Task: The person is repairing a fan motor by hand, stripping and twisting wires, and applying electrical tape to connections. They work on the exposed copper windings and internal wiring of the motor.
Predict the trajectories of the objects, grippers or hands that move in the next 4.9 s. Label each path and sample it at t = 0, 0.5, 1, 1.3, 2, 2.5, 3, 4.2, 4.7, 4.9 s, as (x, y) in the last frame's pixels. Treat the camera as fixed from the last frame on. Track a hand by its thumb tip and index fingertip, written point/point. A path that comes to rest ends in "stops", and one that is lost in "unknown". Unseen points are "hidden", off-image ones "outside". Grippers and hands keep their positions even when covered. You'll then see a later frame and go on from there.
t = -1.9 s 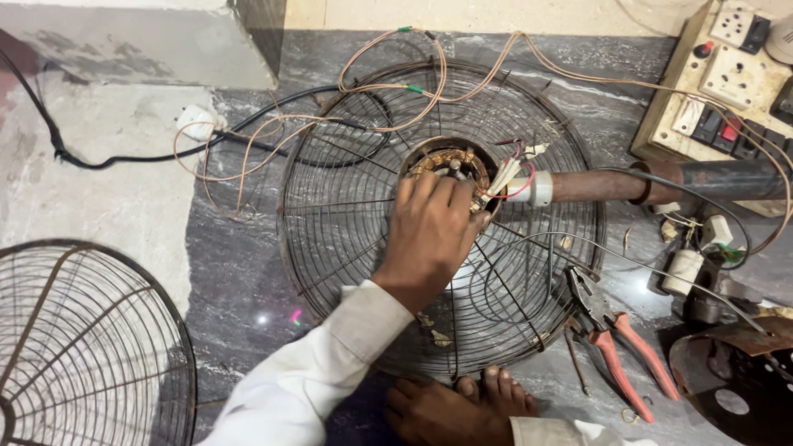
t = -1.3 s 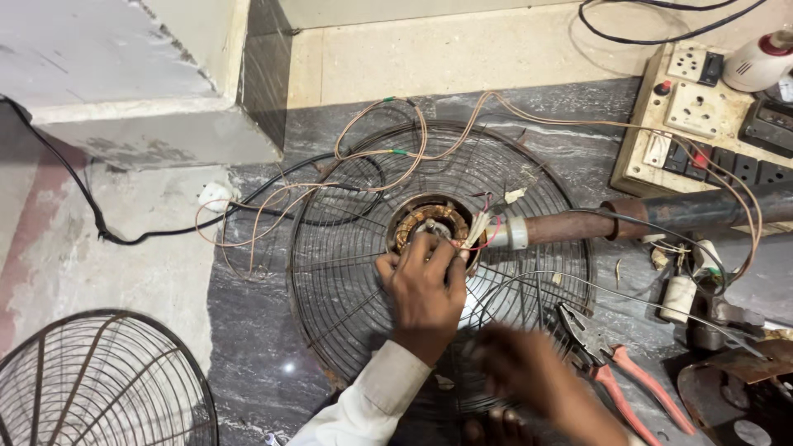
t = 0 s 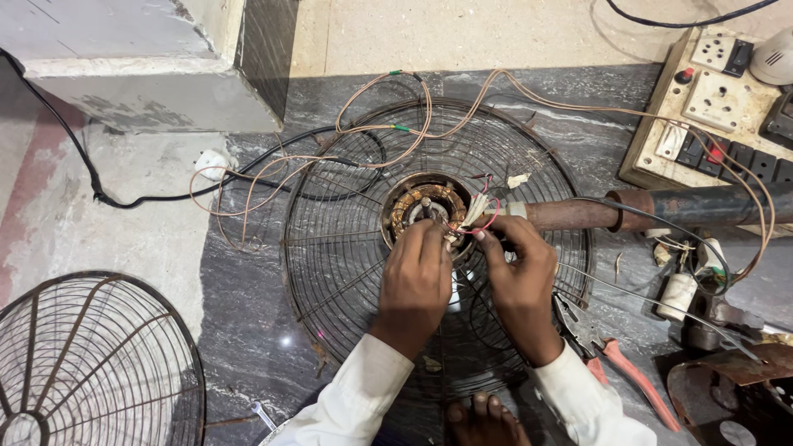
left hand: (445, 247)/(440, 224) (455, 242)/(445, 230) (457, 239)/(455, 226) (460, 234)/(448, 225) (446, 234)/(443, 224) (454, 241)/(444, 226) (449, 233)/(445, 223) stops
right hand: (482, 232)/(476, 222) (474, 237)/(477, 228) (473, 241)/(473, 227) stops

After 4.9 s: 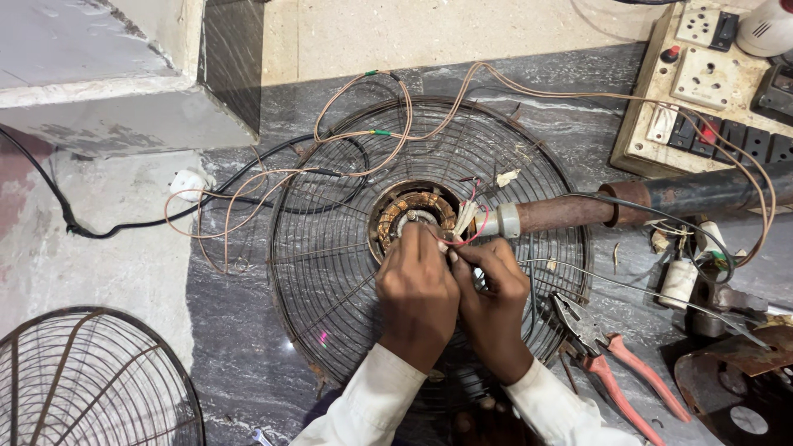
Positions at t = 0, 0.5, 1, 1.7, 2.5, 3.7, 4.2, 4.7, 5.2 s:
thin dark looped wire: (543, 264) (551, 263) (548, 261) (548, 261) (564, 268) (546, 262) stops
left hand: (436, 250)/(435, 236) (426, 246)/(425, 236) (421, 246)/(412, 242) (437, 255)/(434, 228) (428, 241)/(424, 232) (443, 253)/(440, 241) stops
right hand: (457, 259)/(458, 247) (474, 274)/(477, 256) (530, 384)/(528, 368) (557, 389)/(551, 369) (482, 267)/(484, 250) (461, 259)/(464, 251) stops

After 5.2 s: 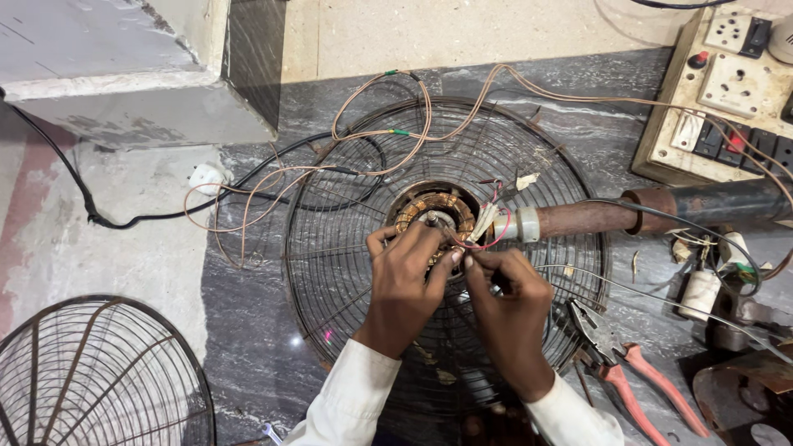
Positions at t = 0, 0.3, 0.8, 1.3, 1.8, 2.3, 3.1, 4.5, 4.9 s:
right hand: (471, 261)/(474, 254) (476, 269)/(477, 254) (476, 262)/(478, 251) (471, 261)/(474, 235) (473, 270)/(471, 246) (478, 274)/(485, 247) (483, 268)/(486, 258) (476, 259)/(475, 244) (476, 262)/(476, 251)

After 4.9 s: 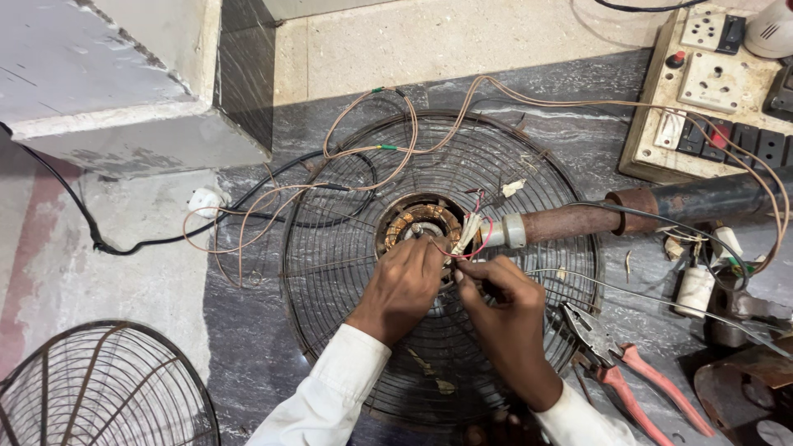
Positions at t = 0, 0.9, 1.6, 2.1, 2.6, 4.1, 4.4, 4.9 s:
thin dark looped wire: (554, 270) (558, 269) (555, 269) (556, 268) (557, 270) (553, 271) (575, 277) (562, 270)
left hand: (434, 259)/(437, 242) (425, 263)/(448, 233) (446, 274)/(444, 241) (444, 270)/(438, 251) (446, 274)/(445, 244) (427, 257)/(434, 249) (422, 254)/(426, 238) (418, 271)/(415, 258)
right hand: (461, 272)/(461, 261) (471, 274)/(471, 258) (469, 277)/(469, 259) (461, 276)/(458, 259) (461, 276)/(459, 264) (518, 336)/(513, 325) (468, 271)/(473, 264) (464, 263)/(472, 263)

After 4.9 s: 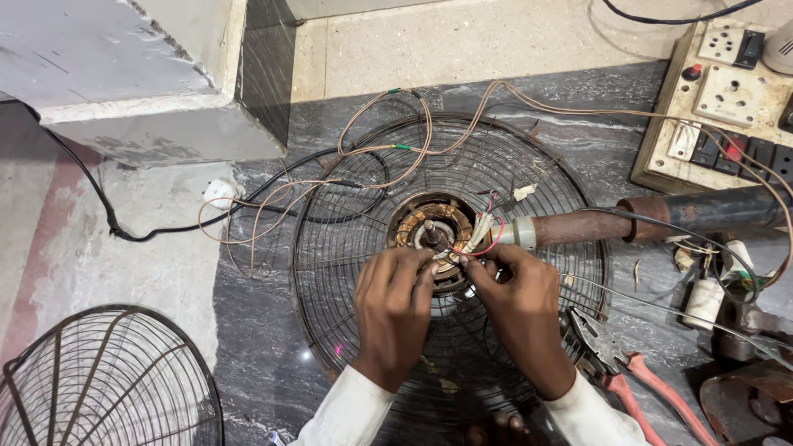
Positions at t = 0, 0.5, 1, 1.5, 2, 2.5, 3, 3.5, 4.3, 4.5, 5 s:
left hand: (427, 269)/(424, 255) (430, 280)/(427, 269) (431, 281)/(428, 264) (437, 281)/(434, 265) (443, 286)/(436, 262) (443, 290)/(438, 269) (434, 288)/(427, 268) (436, 287)/(426, 262) (452, 269)/(448, 246) (461, 258)/(450, 248) (444, 256)/(438, 255)
right hand: (471, 263)/(479, 264) (478, 259)/(476, 267) (483, 269)/(487, 260) (488, 270)/(492, 266) (472, 267)/(485, 252) (476, 257)/(477, 265) (487, 252)/(483, 253) (493, 262)/(487, 256) (486, 276)/(492, 263) (473, 278)/(481, 262) (474, 274)/(489, 263)

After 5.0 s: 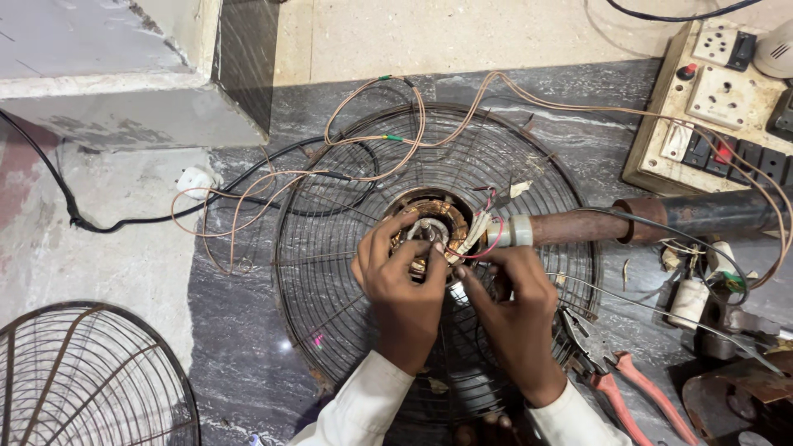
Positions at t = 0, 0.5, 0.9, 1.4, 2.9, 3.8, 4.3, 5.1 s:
thin dark looped wire: (563, 275) (567, 269) (557, 270) (558, 268) (583, 317) (589, 300) (574, 297) (571, 296)
left hand: (438, 251)/(431, 250) (431, 251)/(428, 249) (429, 249)/(421, 248) (427, 250)/(400, 233) (473, 255)/(465, 247) (459, 267)/(399, 230) (468, 274)/(421, 194) (467, 271)/(421, 197)
right hand: (468, 269)/(484, 259) (476, 258)/(483, 251) (466, 270)/(469, 252) (477, 256)/(486, 250) (577, 434)/(573, 414) (484, 265)/(482, 246) (483, 262)/(471, 235) (474, 262)/(465, 236)

